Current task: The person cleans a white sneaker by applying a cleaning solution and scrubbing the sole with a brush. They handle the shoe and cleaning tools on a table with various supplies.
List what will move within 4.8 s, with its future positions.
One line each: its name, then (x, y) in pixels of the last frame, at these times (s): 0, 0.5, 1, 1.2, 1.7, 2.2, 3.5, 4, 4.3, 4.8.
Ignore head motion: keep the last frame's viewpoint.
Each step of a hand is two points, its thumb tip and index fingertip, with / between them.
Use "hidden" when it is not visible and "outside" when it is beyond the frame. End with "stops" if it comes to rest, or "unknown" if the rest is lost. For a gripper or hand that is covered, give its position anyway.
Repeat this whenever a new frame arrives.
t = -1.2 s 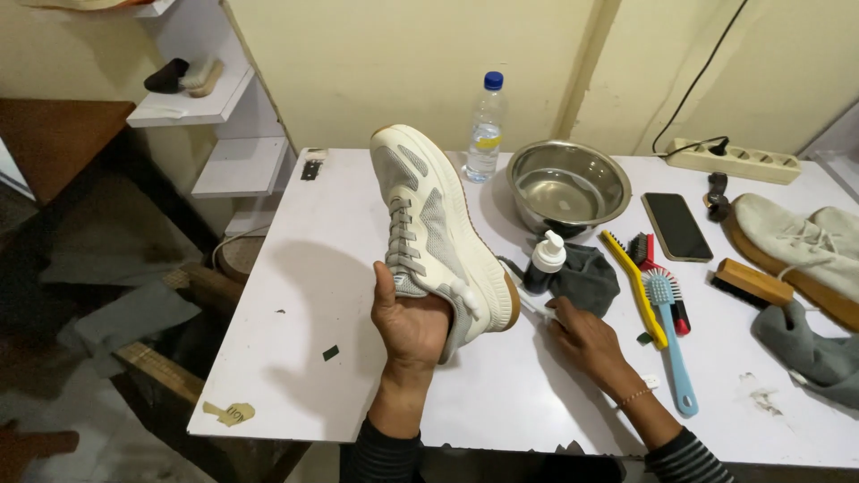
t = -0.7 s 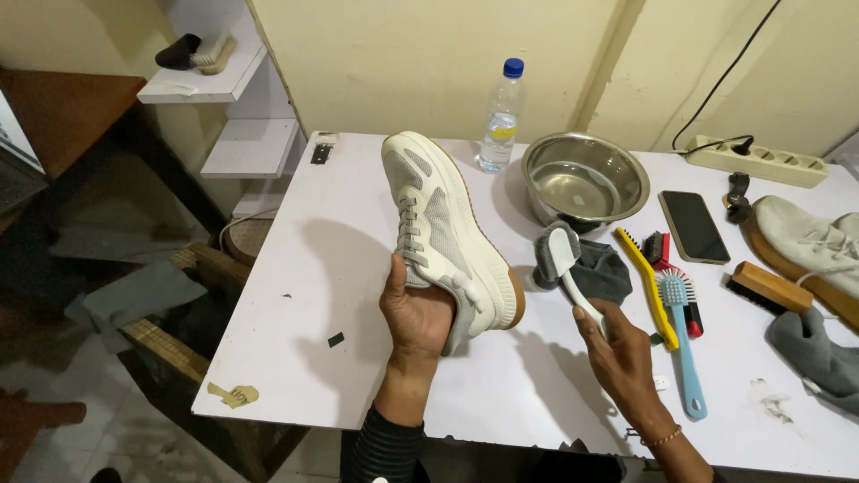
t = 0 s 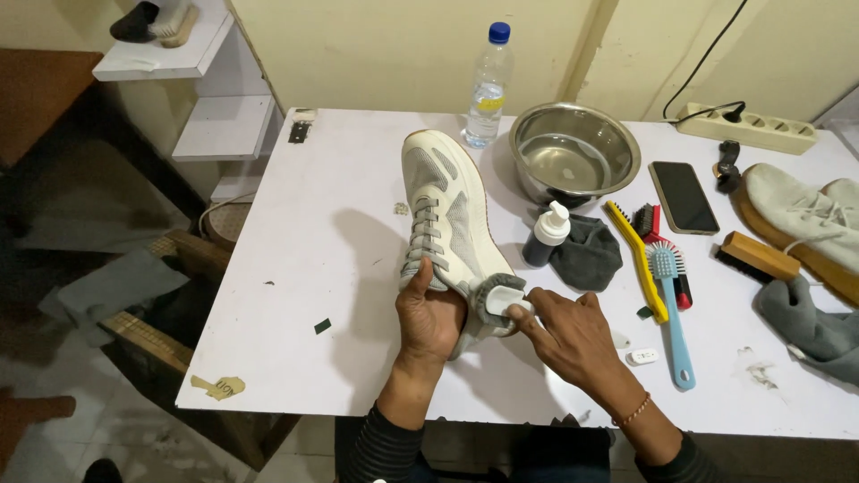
white and grey mesh sneaker: (456, 231) (476, 234) (460, 193) (457, 147) (473, 92) (452, 90) (459, 122) (466, 128) (466, 128) (480, 138)
white-handled grey scrub brush: (540, 310) (549, 317) (557, 292) (559, 264) (573, 226) (542, 201) (544, 235) (556, 246) stops
left hand: (430, 246)/(442, 214) (476, 264)/(463, 245) (420, 222)/(443, 184) (412, 194)/(440, 148) (427, 147)/(466, 96) (407, 140)/(446, 104) (408, 185)/(450, 143) (416, 186)/(457, 145) (405, 182)/(445, 142) (428, 186)/(466, 152)
right hand: (514, 302)/(528, 318) (509, 303)/(540, 332) (508, 274)/(544, 305) (508, 253)/(545, 280) (525, 218)/(565, 240) (492, 197)/(521, 192) (487, 245)/(529, 234) (496, 246)/(536, 249) (499, 246)/(542, 257) (499, 246)/(542, 249)

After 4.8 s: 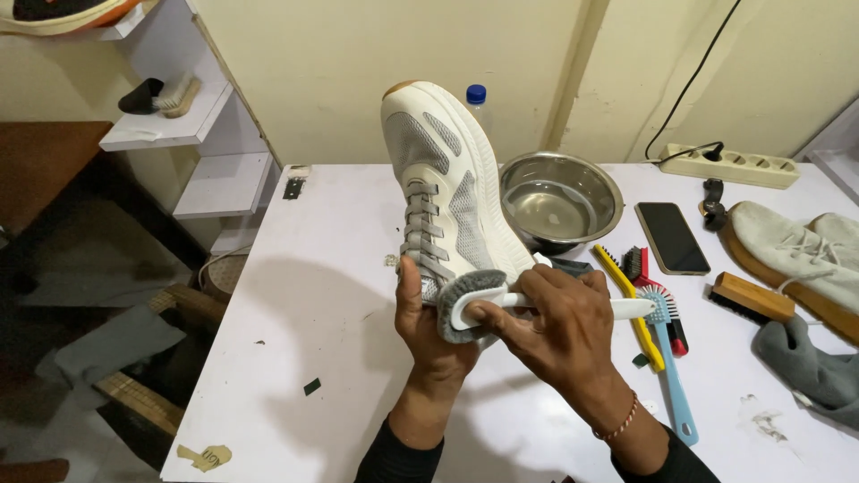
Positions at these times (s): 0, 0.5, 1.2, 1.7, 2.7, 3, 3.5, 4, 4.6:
white-handled grey scrub brush: (532, 305) (547, 324) (550, 319) (544, 302) (539, 307) (556, 329) (543, 302) (553, 319) (556, 319)
left hand: (401, 251)/(440, 213) (385, 257)/(425, 209) (380, 255)/(420, 210) (400, 262)/(444, 221) (396, 267)/(456, 228) (386, 268)/(428, 224) (392, 271)/(453, 233) (374, 270)/(412, 224) (377, 267)/(413, 221)
right hand: (474, 306)/(519, 306) (495, 327)/(538, 334) (492, 311)/(535, 328) (486, 295)/(531, 310) (480, 311)/(542, 325) (502, 330)/(555, 341) (489, 293)/(531, 311) (499, 306)/(540, 323) (506, 298)/(545, 327)

